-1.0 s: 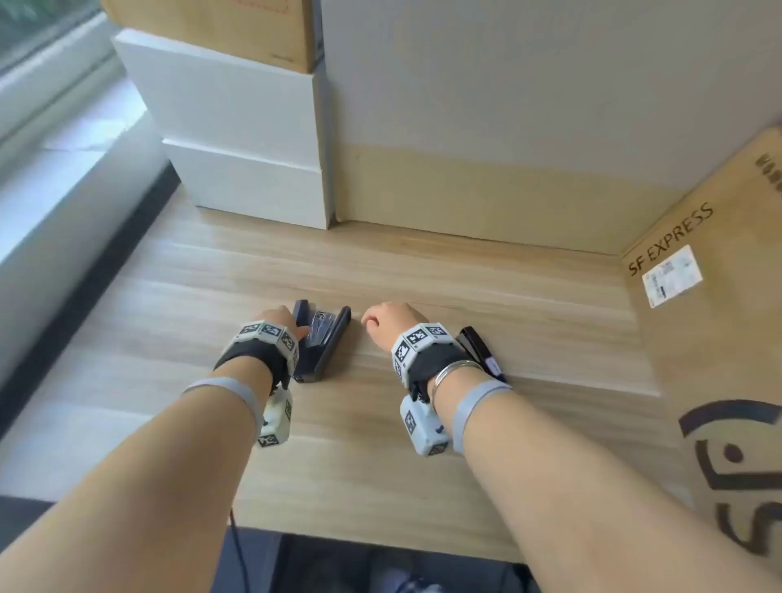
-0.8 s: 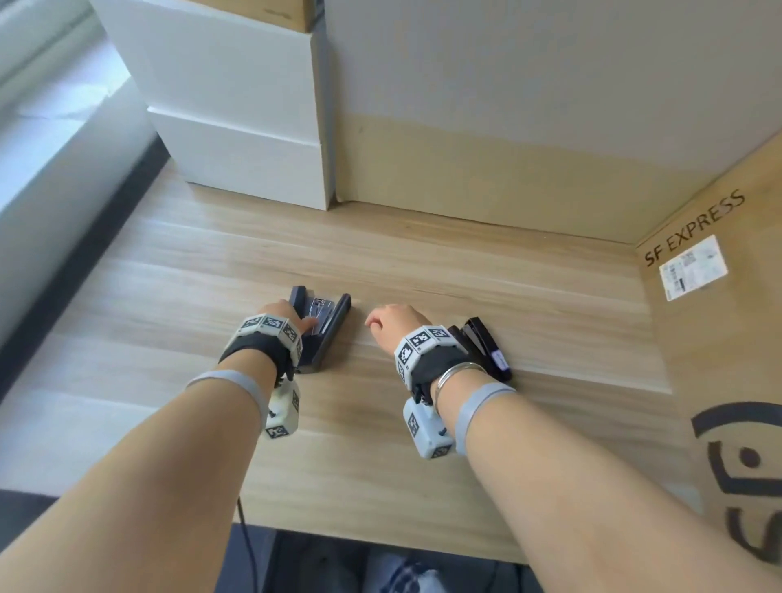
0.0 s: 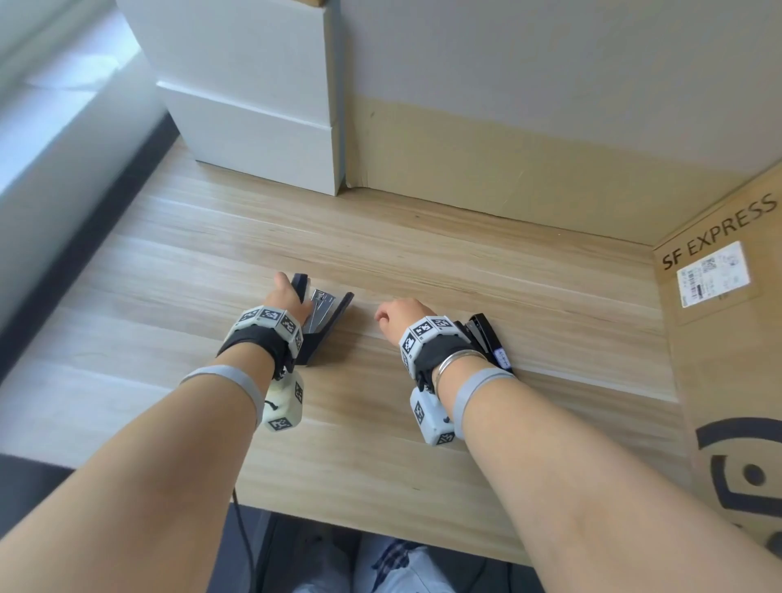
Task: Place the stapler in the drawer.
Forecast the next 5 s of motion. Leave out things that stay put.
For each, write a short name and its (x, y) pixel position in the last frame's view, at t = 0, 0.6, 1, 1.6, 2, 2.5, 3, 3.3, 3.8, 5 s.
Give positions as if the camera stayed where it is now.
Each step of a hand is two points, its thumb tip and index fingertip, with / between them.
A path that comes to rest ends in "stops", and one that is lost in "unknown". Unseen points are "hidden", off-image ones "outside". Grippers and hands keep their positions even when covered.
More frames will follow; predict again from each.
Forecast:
large dark grey stapler: (316, 318) (327, 327) (226, 356) (40, 576) (93, 559) (132, 523) (133, 521) hidden hidden hidden
small black stapler: (486, 344) (486, 344) (486, 344) (486, 344) (486, 344) (486, 344) (486, 344) (486, 344) (486, 344) (389, 359)
left hand: (305, 300)/(289, 292) (323, 334)/(306, 315) (219, 371)/(201, 344) outside/(18, 578) (90, 580)/(70, 566) (132, 546)/(111, 528) (130, 544)/(109, 524) (104, 535)/(110, 524) (208, 418)/(218, 410) (279, 391)/(286, 386)
right hand: (390, 316)/(376, 322) (388, 339)/(377, 344) (326, 369)/(322, 365) (216, 425)/(211, 395) (211, 412)/(203, 374) (208, 413)/(203, 374) (206, 414)/(201, 374) (211, 422)/(202, 383) (335, 380)/(330, 353) (392, 392)/(417, 355)

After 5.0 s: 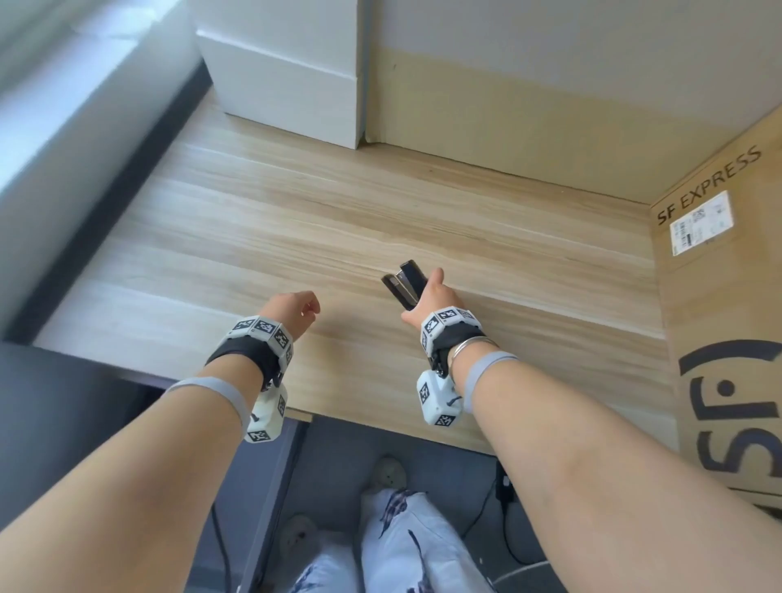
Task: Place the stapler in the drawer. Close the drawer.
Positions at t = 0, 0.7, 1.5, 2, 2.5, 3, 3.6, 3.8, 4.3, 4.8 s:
small black stapler: (407, 286) (148, 436) (210, 465) (214, 466) (156, 498) (156, 498) (156, 498) (156, 498) hidden hidden
grey drawer with wooden front: (242, 507) (242, 507) (242, 507) (242, 507) (242, 507) (242, 507) (242, 507) (227, 462) (236, 423) (237, 395)
left hand: (309, 311)/(314, 309) (111, 447)/(132, 441) (141, 483)/(156, 477) (146, 491)/(164, 484) (114, 521)/(133, 511) outside outside (138, 539)/(129, 564) (185, 436)/(163, 469) (212, 392)/(191, 404)
right hand: (409, 315)/(432, 286) (147, 443)/(181, 412) (204, 468)/(238, 455) (210, 471)/(240, 461) (193, 418)/(198, 423) (246, 349)/(244, 343) (261, 349)/(250, 317) (260, 349)/(249, 318) (256, 352)/(248, 320) (253, 352)/(247, 320)

